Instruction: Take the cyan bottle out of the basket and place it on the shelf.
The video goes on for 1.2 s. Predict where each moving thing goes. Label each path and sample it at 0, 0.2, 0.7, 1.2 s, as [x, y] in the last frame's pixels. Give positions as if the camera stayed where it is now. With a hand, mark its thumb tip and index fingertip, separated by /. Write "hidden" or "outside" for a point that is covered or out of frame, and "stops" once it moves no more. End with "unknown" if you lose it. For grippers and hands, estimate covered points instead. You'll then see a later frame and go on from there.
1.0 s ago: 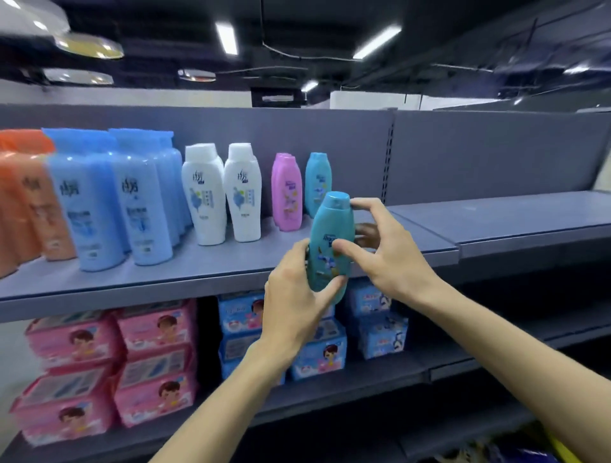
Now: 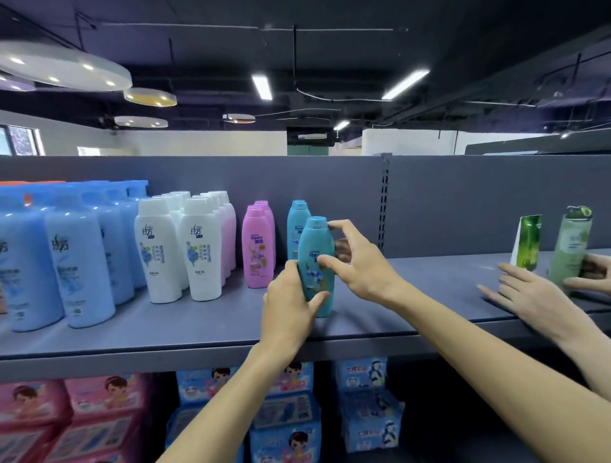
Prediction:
cyan shampoo bottle: [316, 265] [311, 257] [303, 244] [301, 239]
left hand: [326, 293]/[307, 275] [319, 280]/[301, 266] [310, 263]/[293, 252] [306, 259]/[291, 247]
right hand: [320, 256]/[321, 229] [315, 248]/[316, 224] [308, 238]/[309, 218] [304, 235]/[305, 216]

